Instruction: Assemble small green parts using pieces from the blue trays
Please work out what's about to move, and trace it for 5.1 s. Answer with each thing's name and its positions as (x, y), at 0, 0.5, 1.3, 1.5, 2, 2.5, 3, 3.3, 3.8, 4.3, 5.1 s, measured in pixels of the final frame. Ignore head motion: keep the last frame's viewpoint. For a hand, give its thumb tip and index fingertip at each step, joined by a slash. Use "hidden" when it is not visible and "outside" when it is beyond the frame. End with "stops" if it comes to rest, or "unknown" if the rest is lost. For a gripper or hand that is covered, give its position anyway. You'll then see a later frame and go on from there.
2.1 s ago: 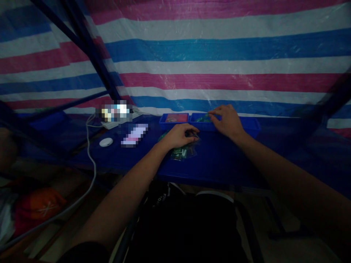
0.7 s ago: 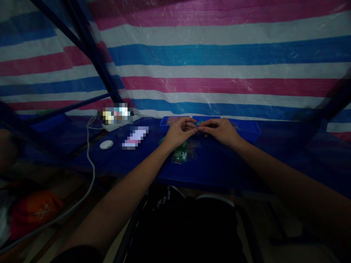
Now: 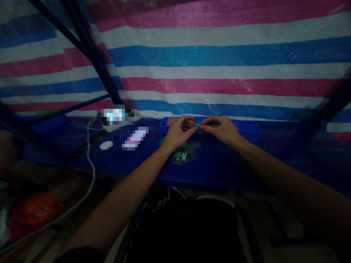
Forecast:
small clear plastic bag: (198, 128) (200, 130) (199, 128) (201, 126) (226, 124) hidden hidden hidden hidden hidden hidden
small clear plastic bag: hidden hidden hidden hidden (196, 140) (198, 132) (198, 133) (199, 131) (199, 132) (207, 122) hidden
left hand: (198, 129)/(195, 120) (200, 131)/(203, 128) (198, 130)/(200, 132) (199, 132)/(200, 132) (198, 143)/(199, 138) (196, 130)/(194, 122) (198, 130)/(195, 126) (198, 128)/(197, 125) (201, 135)/(197, 127) (200, 135)/(197, 130) (191, 132)/(193, 133)
right hand: (201, 127)/(202, 125) (202, 130)/(200, 126) (202, 125)/(203, 116) (206, 122)/(206, 120) (228, 121)/(231, 123) (203, 130)/(203, 125) (201, 135)/(201, 128) (203, 134)/(202, 128) (202, 134)/(201, 130) (211, 123)/(209, 119) (195, 154)/(192, 143)

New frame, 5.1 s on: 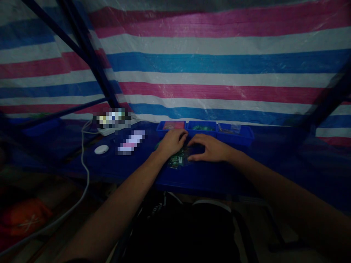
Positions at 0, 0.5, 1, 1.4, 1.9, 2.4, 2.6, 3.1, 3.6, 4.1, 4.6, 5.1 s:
small clear plastic bag: hidden (191, 148) (197, 135) stops
left hand: (188, 137)/(190, 137) (190, 138)/(192, 139) (195, 137)/(195, 128) (194, 136)/(192, 126) (196, 136)/(196, 135) (194, 137)/(195, 137) (193, 134)/(193, 135) (193, 134)/(194, 134) (195, 135)/(195, 136) (195, 137)/(196, 136) (195, 139)/(195, 138) (196, 136)/(195, 136)
right hand: (192, 158)/(188, 148) (195, 148)/(193, 149) (199, 131)/(200, 132) (198, 133)/(199, 130) (199, 132)/(199, 130) (195, 134)/(195, 131) (195, 135)/(195, 132) (197, 132)/(197, 130) (197, 134)/(197, 129) (198, 136)/(198, 128) (196, 136)/(197, 129) (197, 132)/(199, 127)

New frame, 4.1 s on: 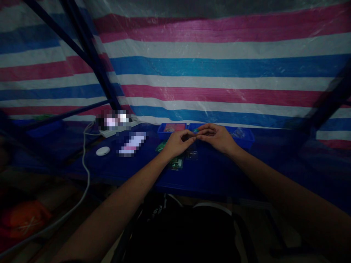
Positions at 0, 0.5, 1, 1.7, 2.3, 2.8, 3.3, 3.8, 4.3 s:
small clear plastic bag: (196, 137) (195, 138) (196, 136) (196, 134) (195, 136) (193, 139) (196, 139) (219, 127) (224, 130)
left hand: (196, 139)/(197, 138) (196, 142)/(195, 140) (197, 138)/(196, 138) (196, 136)/(197, 138) (197, 139)/(197, 139) (193, 135)/(196, 136) (197, 141)/(192, 137) (199, 149)/(196, 144) (191, 147)/(199, 143)
right hand: (198, 138)/(199, 130) (197, 138)/(198, 131) (197, 135)/(199, 129) (198, 133)/(200, 129) (197, 135)/(197, 128) (197, 139)/(195, 137) (198, 135)/(197, 132) (214, 125)/(210, 123) (215, 127)/(217, 129)

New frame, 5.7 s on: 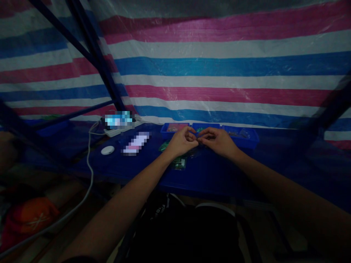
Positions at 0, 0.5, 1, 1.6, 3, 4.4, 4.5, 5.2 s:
small clear plastic bag: (197, 141) (198, 137) (200, 137) (202, 135) (200, 136) (228, 129) hidden hidden
left hand: (197, 143)/(196, 134) (197, 137)/(195, 129) (200, 140)/(197, 132) (201, 137)/(200, 134) (199, 137)/(196, 129) (201, 150)/(199, 146) (200, 150)/(199, 147) (200, 138)/(199, 137)
right hand: (200, 140)/(199, 136) (201, 135)/(202, 130) (202, 136)/(203, 130) (203, 132)/(207, 129) (203, 134)/(204, 129) (222, 128)/(228, 129) (222, 129)/(229, 134) (198, 144)/(198, 138)

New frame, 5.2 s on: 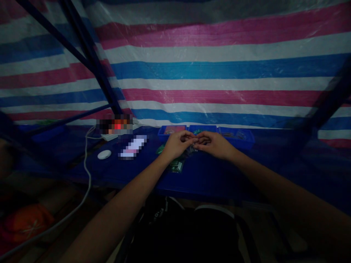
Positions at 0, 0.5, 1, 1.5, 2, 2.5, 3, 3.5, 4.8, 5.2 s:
small clear plastic bag: (194, 146) (197, 140) (196, 140) (196, 139) (195, 139) (196, 139) (198, 138) (194, 141) (196, 140) (198, 136)
left hand: (197, 141)/(196, 139) (197, 140)/(196, 133) (197, 141)/(194, 132) (197, 141)/(195, 135) (194, 142)/(194, 135) (197, 141)/(194, 132) (196, 139)/(196, 135) (194, 139)/(192, 136) (197, 140)/(194, 131) (195, 136)/(194, 136)
right hand: (195, 147)/(196, 141) (199, 139)/(200, 134) (199, 142)/(199, 135) (199, 140)/(200, 134) (197, 142)/(197, 135) (198, 140)/(200, 135) (200, 138)/(202, 127) (201, 142)/(194, 133) (200, 139)/(202, 133) (202, 134)/(204, 129)

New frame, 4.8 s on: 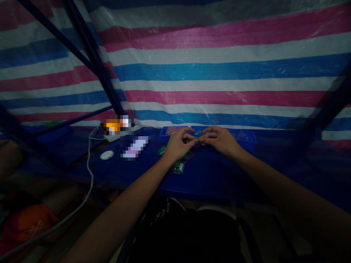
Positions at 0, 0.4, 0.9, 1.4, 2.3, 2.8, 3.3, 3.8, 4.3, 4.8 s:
small clear plastic bag: (197, 141) (200, 137) (200, 139) (197, 140) (198, 141) (197, 140) (226, 128) (228, 131) (230, 135) (230, 135)
left hand: (198, 141)/(195, 132) (197, 137)/(196, 136) (199, 140)/(201, 139) (196, 140)/(197, 141) (198, 141)/(201, 139) (196, 140)/(197, 133) (198, 146)/(199, 146) (194, 138)/(195, 134) (193, 135)/(194, 129) (194, 136)/(195, 129)
right hand: (201, 140)/(203, 134) (204, 135)/(206, 130) (202, 140)/(200, 133) (202, 138)/(200, 133) (200, 140)/(200, 137) (200, 141)/(200, 136) (220, 127)/(219, 127) (206, 138)/(206, 139) (193, 160)/(188, 160) (196, 158)/(192, 156)

